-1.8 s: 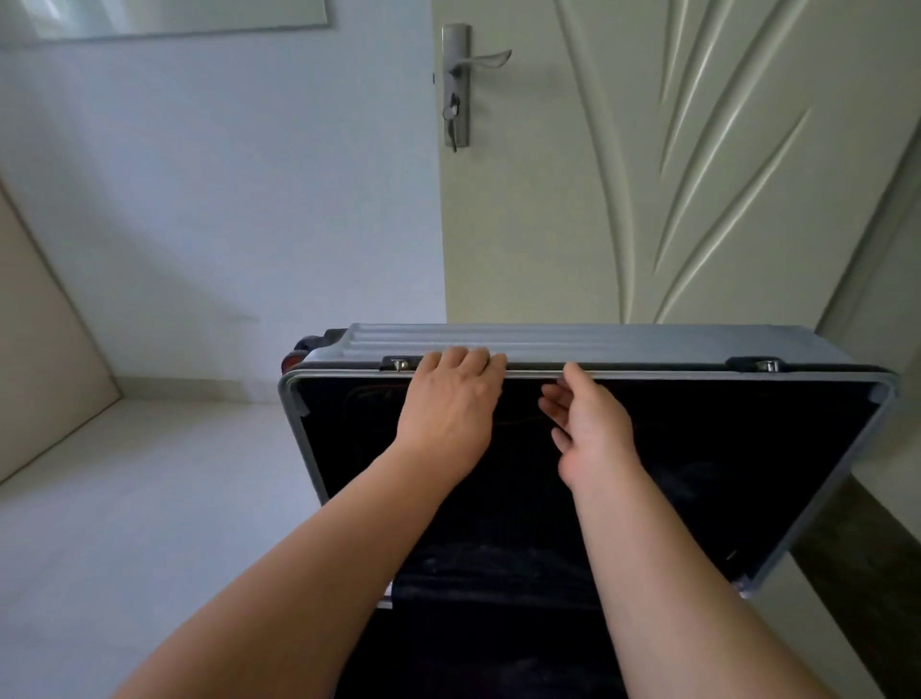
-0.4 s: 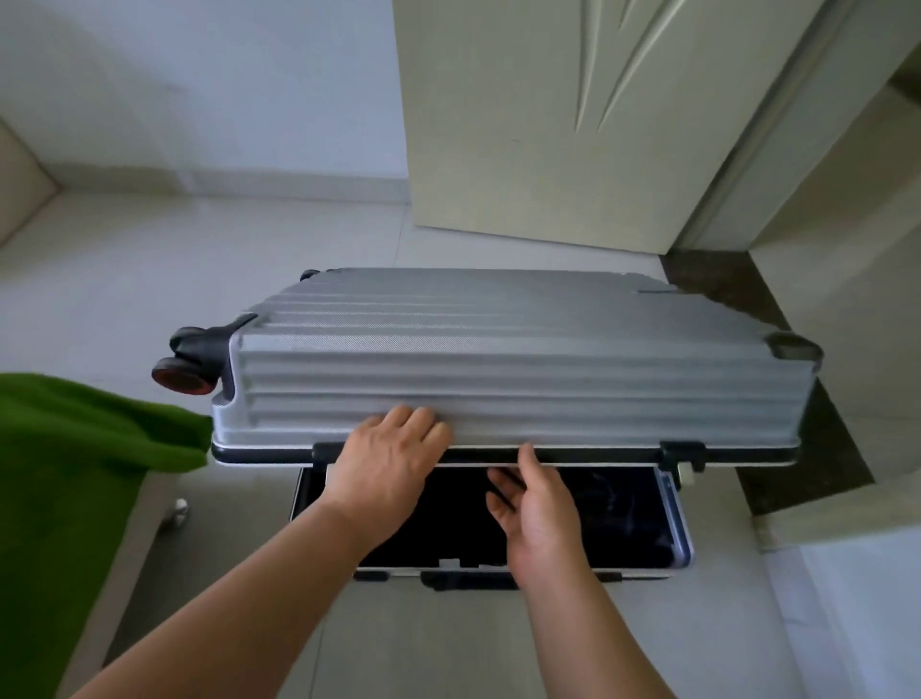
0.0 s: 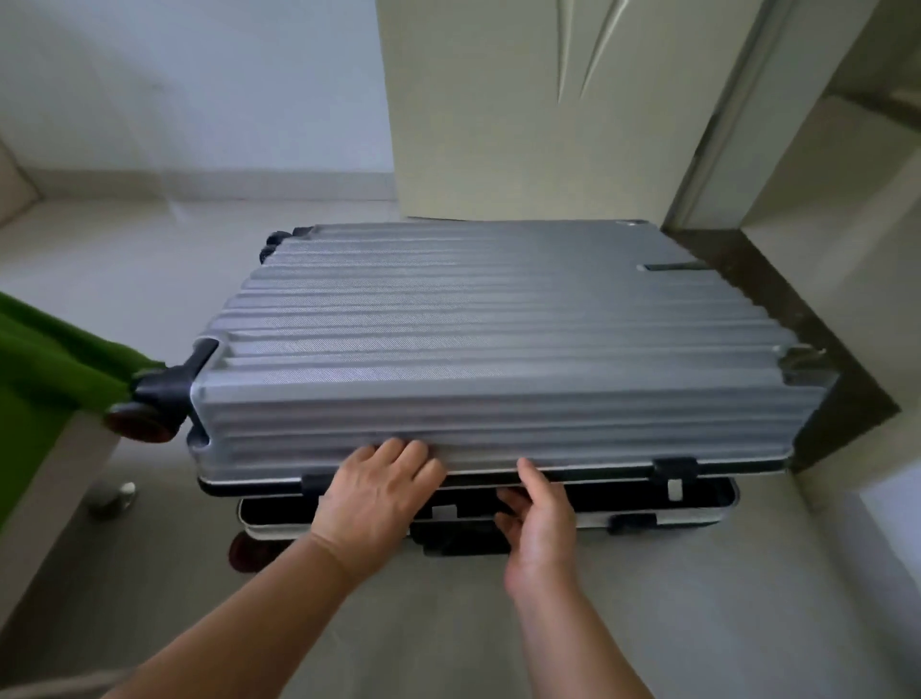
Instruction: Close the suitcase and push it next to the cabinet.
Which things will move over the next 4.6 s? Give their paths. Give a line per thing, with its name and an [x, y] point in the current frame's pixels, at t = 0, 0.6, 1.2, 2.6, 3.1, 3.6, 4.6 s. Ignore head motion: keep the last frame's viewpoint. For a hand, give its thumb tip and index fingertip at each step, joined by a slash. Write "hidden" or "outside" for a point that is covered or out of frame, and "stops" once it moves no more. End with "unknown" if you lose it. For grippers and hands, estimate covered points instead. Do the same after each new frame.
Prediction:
silver ribbed hard-shell suitcase: [497, 360] [491, 395] [464, 411] [498, 405] [482, 402] [521, 399] [495, 397]
left hand: [407, 487]/[422, 484] [454, 505]/[481, 449] [580, 509]/[602, 437] [619, 494]/[635, 439] [602, 494]/[627, 432] [378, 496]/[380, 445] [317, 506]/[330, 446]
right hand: [517, 459]/[517, 470] [506, 511]/[510, 519] [561, 544]/[559, 534] [628, 533]/[641, 535] [626, 528]/[641, 532] [386, 568]/[388, 584] [340, 542]/[366, 567]

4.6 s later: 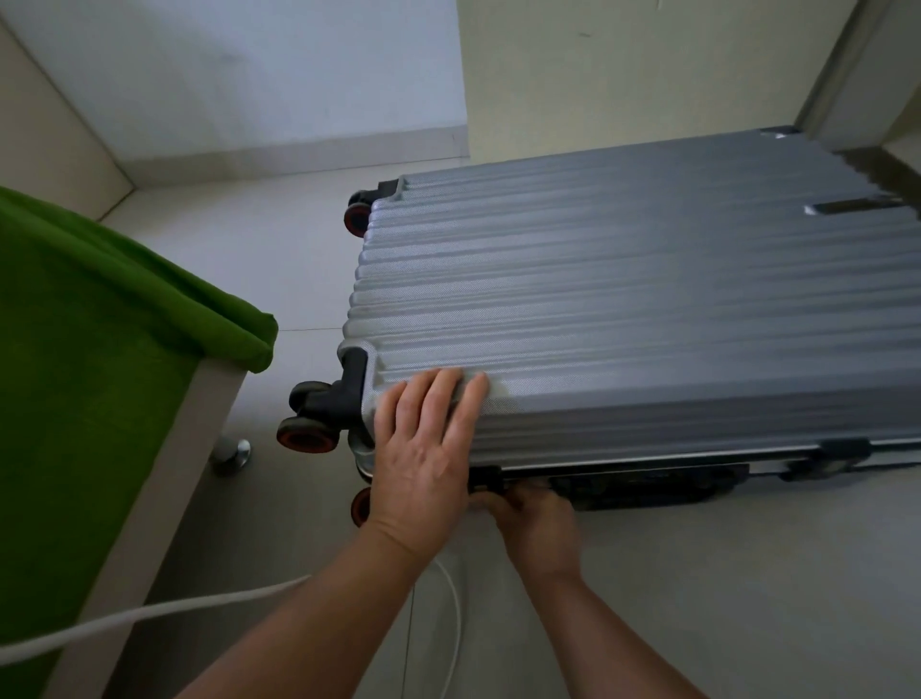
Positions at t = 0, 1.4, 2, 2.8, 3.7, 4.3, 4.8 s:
silver ribbed hard-shell suitcase: [655, 317] [804, 282] [719, 286] [705, 317] outside hidden outside
left hand: [459, 443]/[468, 376] outside outside outside outside outside outside
right hand: [471, 489]/[499, 517] outside [883, 413]/[860, 409] [899, 425]/[918, 427] outside unknown

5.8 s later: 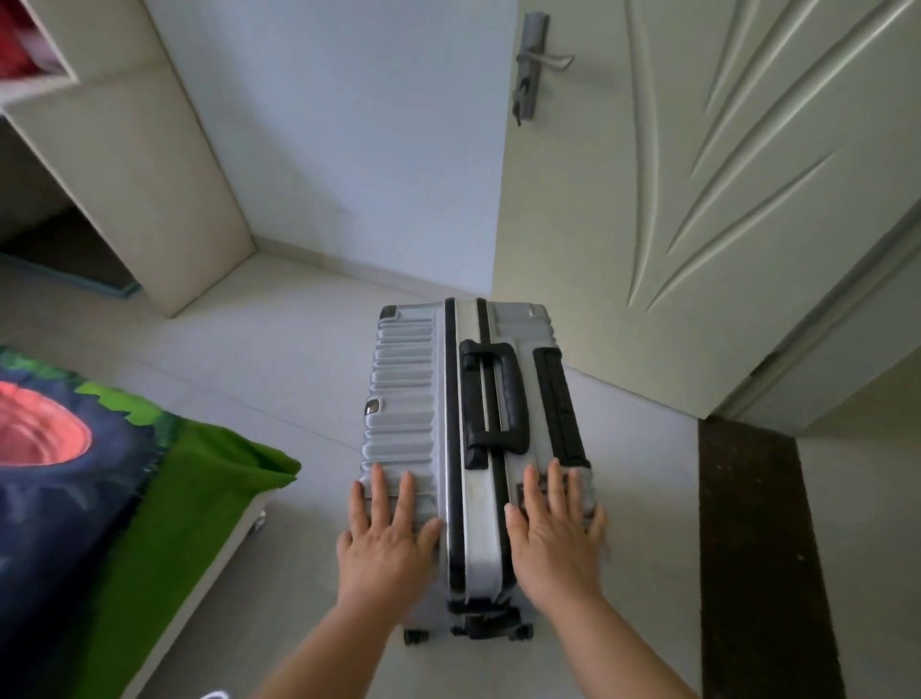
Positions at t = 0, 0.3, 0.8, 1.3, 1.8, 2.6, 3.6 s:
silver ribbed hard-shell suitcase: [475, 461] [445, 399] [386, 278] [336, 201] [276, 151] [223, 119] [210, 108]
left hand: [438, 517]/[406, 466] [415, 446]/[384, 408] [370, 306]/[343, 289] [327, 225]/[302, 217] [276, 173]/[251, 169] [224, 132]/[201, 132] [223, 122]/[200, 124]
right hand: [509, 497]/[538, 458] [476, 419]/[493, 385] [416, 290]/[429, 268] [354, 194]/[368, 192] [296, 139]/[308, 147] [243, 116]/[246, 115] [235, 99]/[237, 109]

